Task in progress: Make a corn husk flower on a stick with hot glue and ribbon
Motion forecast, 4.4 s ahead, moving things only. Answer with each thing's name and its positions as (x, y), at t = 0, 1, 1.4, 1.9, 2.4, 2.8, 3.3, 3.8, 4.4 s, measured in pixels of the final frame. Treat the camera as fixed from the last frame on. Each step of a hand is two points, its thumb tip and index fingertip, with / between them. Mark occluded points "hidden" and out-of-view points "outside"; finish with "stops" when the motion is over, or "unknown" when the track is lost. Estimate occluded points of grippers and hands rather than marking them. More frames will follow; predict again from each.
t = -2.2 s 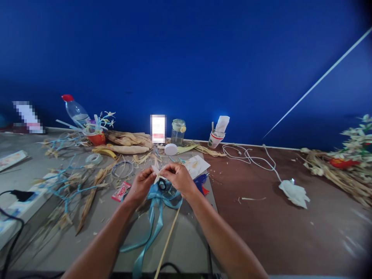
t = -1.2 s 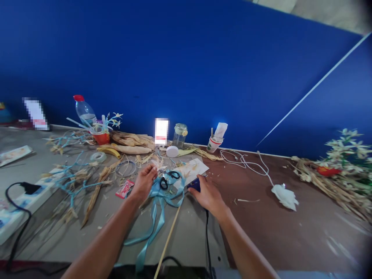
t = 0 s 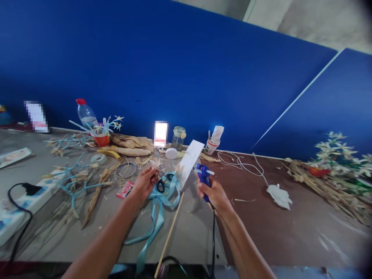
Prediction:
blue hot glue gun: (203, 176) (185, 173) (188, 158) (187, 159) (186, 158) (181, 160) (178, 161) (174, 165) (169, 175)
small corn husk flower: (156, 166) (155, 166) (161, 168) (159, 166) (161, 164) (161, 170) (159, 169) (158, 168) (143, 164)
white paper card: (189, 162) (192, 151) stops
left hand: (157, 167)/(155, 171) (157, 168)/(154, 171) (164, 173)/(162, 176) (160, 169)/(163, 172) (164, 173)/(163, 170) (167, 174)/(165, 177) (167, 173)/(163, 178) (165, 171)/(161, 175) (153, 166)/(149, 172)
right hand: (197, 182)/(198, 180) (178, 183)/(179, 178) (175, 165)/(177, 165) (175, 167)/(176, 166) (175, 166)/(176, 166) (171, 168)/(170, 168) (167, 171)/(168, 172) (167, 173)/(166, 174) (164, 182)/(165, 183)

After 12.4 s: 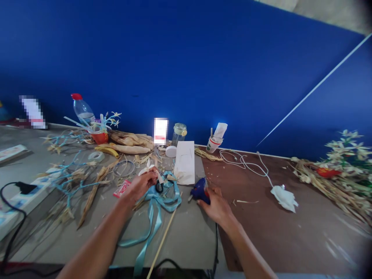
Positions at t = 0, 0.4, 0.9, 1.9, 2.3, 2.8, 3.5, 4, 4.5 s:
blue hot glue gun: (199, 191) (204, 181) stops
small corn husk flower: (148, 169) (156, 173) (155, 174) (160, 172) (165, 173) stops
left hand: (157, 175)/(156, 176) (163, 179)/(161, 180) (165, 179)/(162, 182) (160, 176)/(160, 178) (162, 177)/(164, 173) (163, 177)/(164, 177) (163, 178)/(164, 177) (162, 175)/(163, 177) (163, 174)/(162, 177)
right hand: (204, 198)/(205, 192) (171, 175)/(168, 175) (167, 178)/(164, 173) (175, 164)/(173, 163) (173, 165)/(171, 164) (171, 167)/(169, 167) (169, 168)/(167, 168) (169, 165)/(167, 165) (167, 166)/(167, 170)

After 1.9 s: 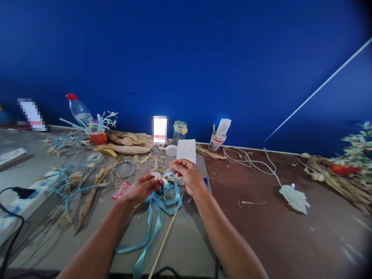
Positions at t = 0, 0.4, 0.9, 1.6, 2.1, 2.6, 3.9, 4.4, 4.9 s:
left hand: (158, 179)/(158, 181) (160, 180)/(162, 175) (160, 180)/(162, 180) (161, 181)/(163, 180) (159, 178)/(161, 180) (161, 177)/(161, 179) (158, 176)/(159, 176) (160, 176)/(162, 176) (163, 176)/(162, 174)
right hand: (173, 166)/(171, 165) (170, 167)/(168, 167) (169, 169)/(166, 169) (167, 171)/(165, 170) (167, 167)/(165, 167) (164, 169)/(164, 172) (159, 178)/(160, 176) (161, 175)/(163, 177) (166, 174)/(166, 173)

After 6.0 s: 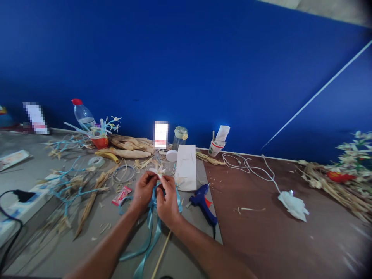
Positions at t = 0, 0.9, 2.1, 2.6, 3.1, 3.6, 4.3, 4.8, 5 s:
small corn husk flower: (159, 171) (161, 178) (161, 179) (160, 177) stops
right hand: (160, 189)/(156, 175) (167, 176)/(165, 176) (170, 174)/(172, 175) (165, 174)/(165, 177) (165, 175)/(166, 177) (167, 173)/(166, 177) (163, 178)/(162, 181) stops

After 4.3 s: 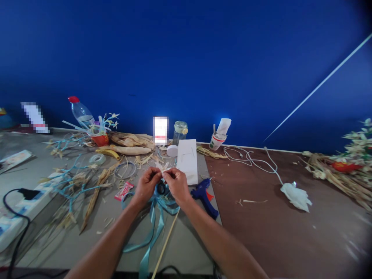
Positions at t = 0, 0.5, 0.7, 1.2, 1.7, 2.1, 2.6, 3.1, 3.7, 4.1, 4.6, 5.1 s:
blue hot glue gun: (202, 192) (202, 192) (202, 192) (202, 192) (201, 199) (202, 199) (170, 213) (157, 193) (162, 188) (166, 186) (168, 186) (171, 186)
small corn husk flower: (162, 170) (162, 170) (162, 170) (160, 167) (159, 167) stops
right hand: (163, 173)/(163, 176) (164, 173)/(163, 176) (164, 174)/(162, 175) (180, 182)/(176, 182) (203, 205)/(209, 199) (208, 200)/(207, 196) (185, 208)/(183, 194) (172, 198)/(170, 191) (172, 194)/(173, 193) (172, 192)/(174, 193) stops

